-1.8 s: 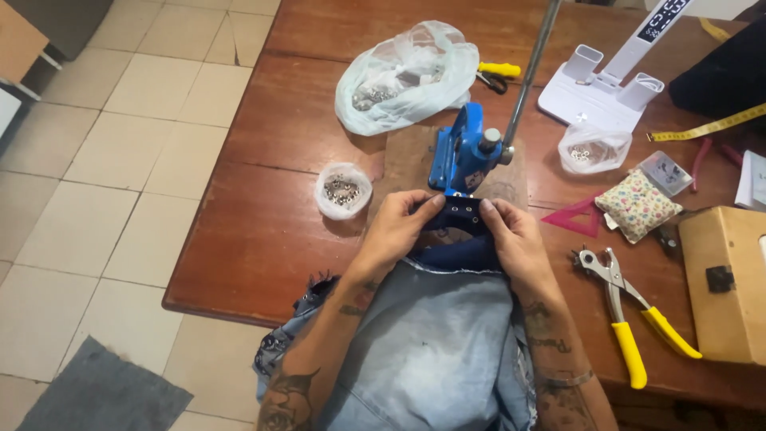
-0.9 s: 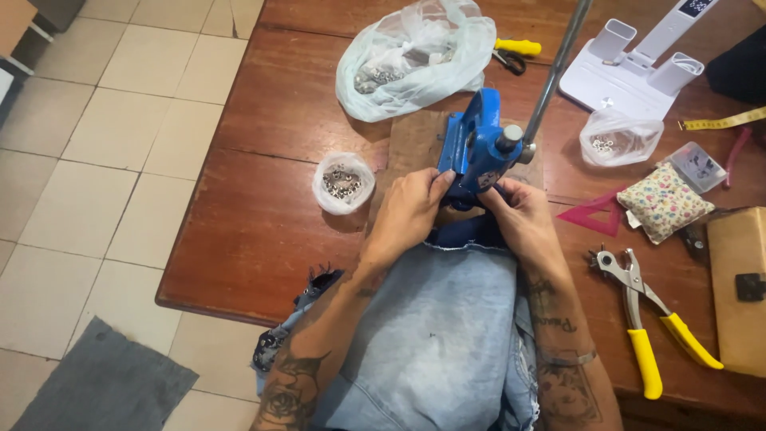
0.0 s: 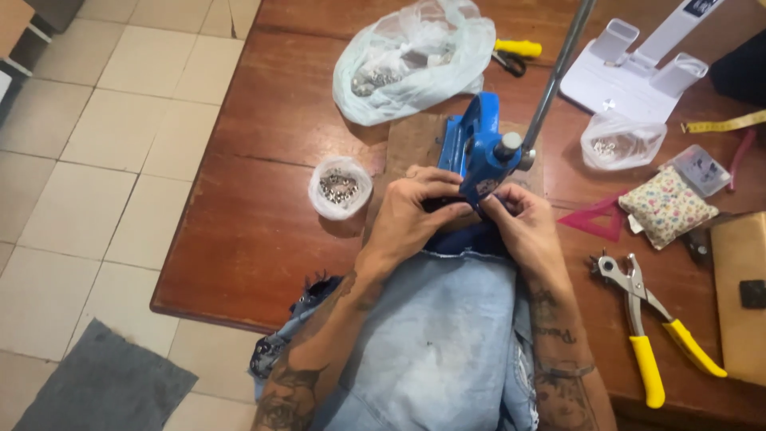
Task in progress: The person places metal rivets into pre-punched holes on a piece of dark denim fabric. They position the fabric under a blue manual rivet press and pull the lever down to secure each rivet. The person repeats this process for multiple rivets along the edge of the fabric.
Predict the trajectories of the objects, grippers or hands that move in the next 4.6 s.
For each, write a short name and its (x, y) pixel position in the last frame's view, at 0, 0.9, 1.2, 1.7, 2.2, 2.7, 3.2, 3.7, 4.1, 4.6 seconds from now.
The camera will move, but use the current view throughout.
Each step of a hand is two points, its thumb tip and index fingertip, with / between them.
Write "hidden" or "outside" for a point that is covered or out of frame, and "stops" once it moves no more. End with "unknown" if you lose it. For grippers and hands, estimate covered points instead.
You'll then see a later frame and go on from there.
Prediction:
metal lever of blue rivet press: (557, 72) (557, 72) (557, 72) (557, 72) (557, 72) (557, 72) (557, 72) (557, 72) (557, 72) (529, 171)
left hand: (468, 208)/(468, 194) (469, 211)/(466, 193) (470, 211)/(466, 193) (472, 210)/(468, 192) (471, 207)/(466, 187) (472, 207)/(467, 186) (473, 209)/(469, 182) (473, 207)/(468, 183) (467, 185)/(459, 118) unknown
right hand: (478, 196)/(481, 208) (477, 204)/(481, 202) (512, 163)/(515, 161) (531, 138)/(546, 135) (541, 146)/(547, 146) (475, 193)/(482, 189) (470, 206)/(473, 190) (469, 203)/(473, 182) (467, 206)/(473, 178) (471, 203)/(472, 193)

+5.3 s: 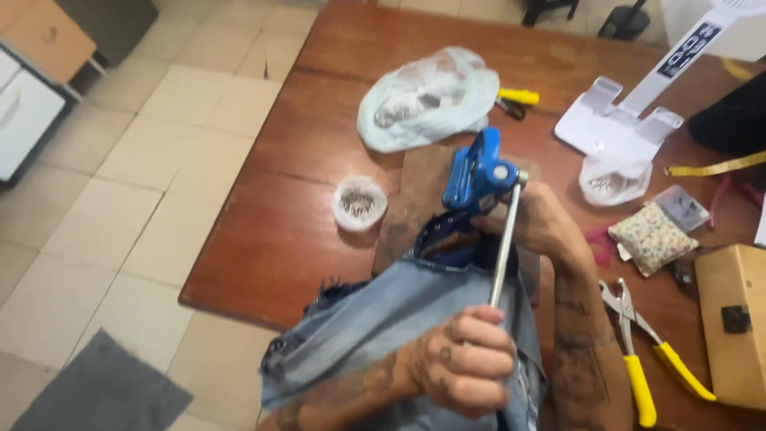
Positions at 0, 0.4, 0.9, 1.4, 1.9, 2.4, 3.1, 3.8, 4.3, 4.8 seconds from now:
denim garment with dark blue edge: (413, 323) (410, 324) (438, 340) (434, 333) (432, 337) (429, 361) (418, 363) (412, 376) (422, 379) (429, 366)
metal lever of blue rivet press: (505, 251) (510, 247) (546, 97) stops
left hand: (489, 401)/(503, 397) (511, 416)/(531, 385) (588, 39)/(589, 30) (454, 141)/(440, 135) (429, 209)/(430, 228) (445, 251)/(441, 268) (435, 248)/(421, 260) (428, 271)/(427, 271) (432, 262)/(427, 269) (439, 252)/(428, 259)
right hand: (478, 220)/(489, 207) (483, 223)/(486, 215) (479, 214)/(482, 218) (485, 203)/(483, 215) (493, 203)/(489, 217) (518, 274)/(511, 296) (481, 295)/(460, 292) (351, 197)/(351, 199) (420, 241)/(419, 228) (466, 219)/(479, 213)

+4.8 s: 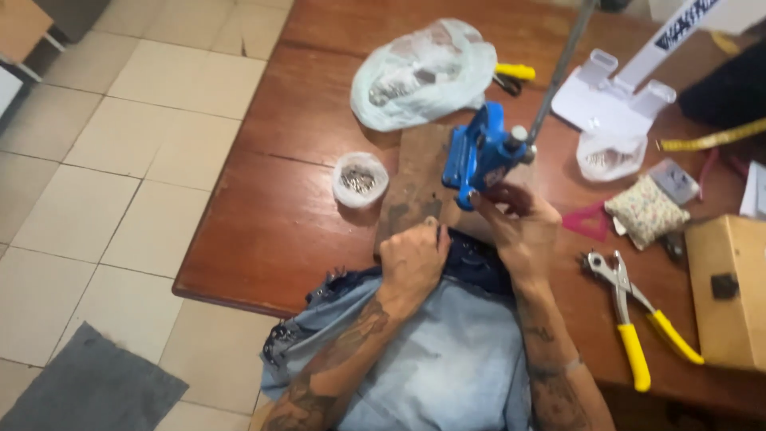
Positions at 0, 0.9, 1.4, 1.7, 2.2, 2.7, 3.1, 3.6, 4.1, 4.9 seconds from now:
denim garment with dark blue edge: (437, 341) (435, 344) (440, 325) (443, 310) (444, 312) (444, 314) (444, 321) (439, 320) (447, 308) (450, 309)
left hand: (444, 229)/(433, 237) (449, 222)/(442, 238) (464, 196)/(457, 213) (467, 179)/(457, 199) (468, 176)/(456, 200) (467, 176)/(458, 200) (466, 178)/(452, 192) (476, 195)/(477, 187) (479, 197)/(476, 187) (480, 204)/(479, 189)
right hand: (474, 195)/(486, 189) (497, 242)/(494, 238) (489, 208)/(483, 221) (486, 187)/(484, 204) (479, 184)/(479, 201) (480, 182)/(480, 201) (487, 190)/(488, 202) (482, 192)/(485, 200) (518, 145)/(535, 138) (514, 136)/(522, 133)

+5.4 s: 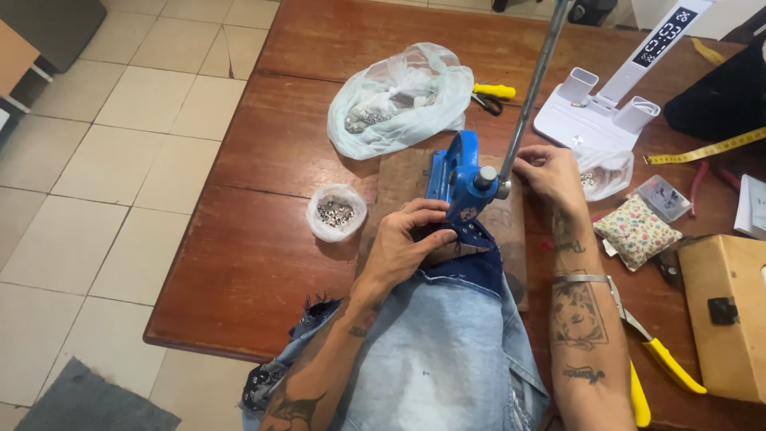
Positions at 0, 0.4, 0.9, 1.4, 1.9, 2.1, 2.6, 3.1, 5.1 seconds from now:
denim garment with dark blue edge: (426, 347) (423, 349) (418, 354) (415, 354) (415, 354) (416, 354) (418, 344) (411, 340) (428, 349)
metal lever of blue rivet press: (534, 84) (534, 84) (534, 84) (534, 84) (534, 84) (534, 84) (534, 84) (549, 98) hidden
left hand: (456, 234)/(454, 219) (455, 233)/(453, 218) (455, 236)/(453, 218) (455, 236)/(454, 217) (453, 235)/(454, 215) (452, 235)/(452, 212) (468, 212)/(485, 96) outside/(638, 12) unknown
right hand: (503, 160)/(507, 152) (483, 199)/(489, 197) (454, 230)/(459, 232) (451, 233)/(451, 220) (455, 232)/(454, 219) (452, 233)/(453, 220) (447, 232)/(453, 221) (449, 226)/(449, 222) (463, 209)/(465, 232)

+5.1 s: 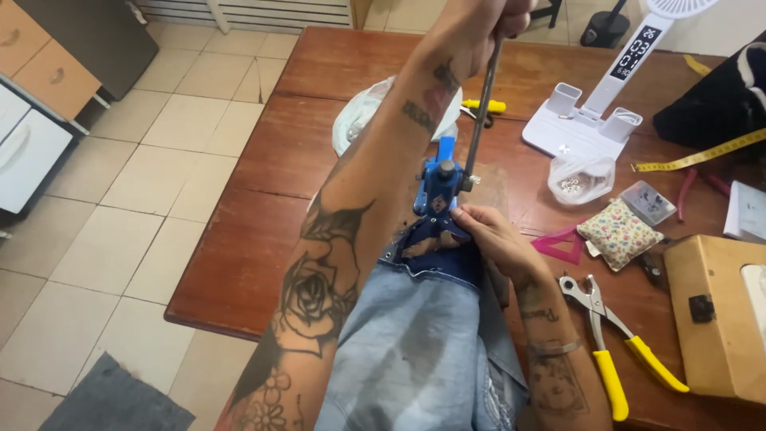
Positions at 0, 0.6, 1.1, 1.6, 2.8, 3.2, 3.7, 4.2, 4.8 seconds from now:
denim garment with dark blue edge: (413, 338) (412, 344) (406, 335) (402, 375) (405, 374) (406, 363) (404, 361) (400, 365) (399, 367)
right hand: (450, 208)/(452, 230) (449, 199)/(445, 217) (444, 211)/(444, 226) (457, 299)/(462, 304) (492, 286)/(499, 273) (454, 300)/(450, 282) (443, 315)/(439, 296) (441, 322)/(436, 289) (472, 269)/(470, 253)

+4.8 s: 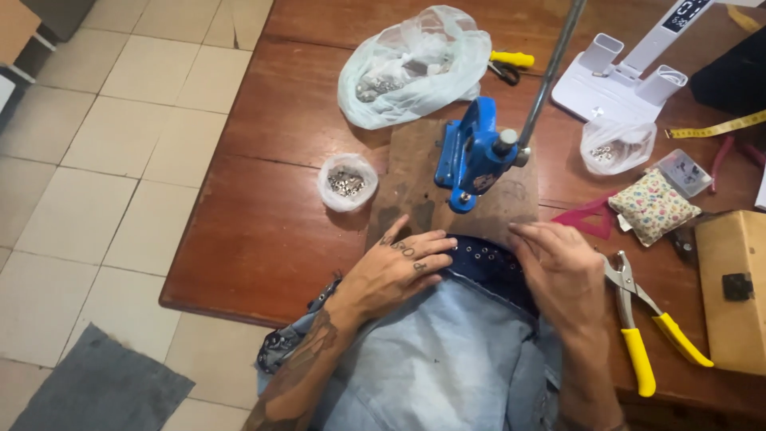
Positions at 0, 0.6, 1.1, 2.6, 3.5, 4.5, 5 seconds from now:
denim garment with dark blue edge: (429, 347) (407, 349) (413, 342) (418, 353) (420, 345) (431, 340) (436, 334)
small metal rivet: hidden hidden hidden (351, 185) (461, 196) stops
left hand: (445, 279)/(449, 263) (443, 276)/(425, 271) (435, 275)/(413, 268) (442, 271)/(412, 269) (442, 274)/(448, 264) (458, 242)/(449, 214) (451, 242)/(447, 244)
right hand: (508, 244)/(507, 227) (352, 174)/(344, 172) (343, 172)/(336, 168) (366, 198)/(359, 185) (467, 195)/(486, 178) (492, 237)/(496, 234) (520, 189)/(519, 180)

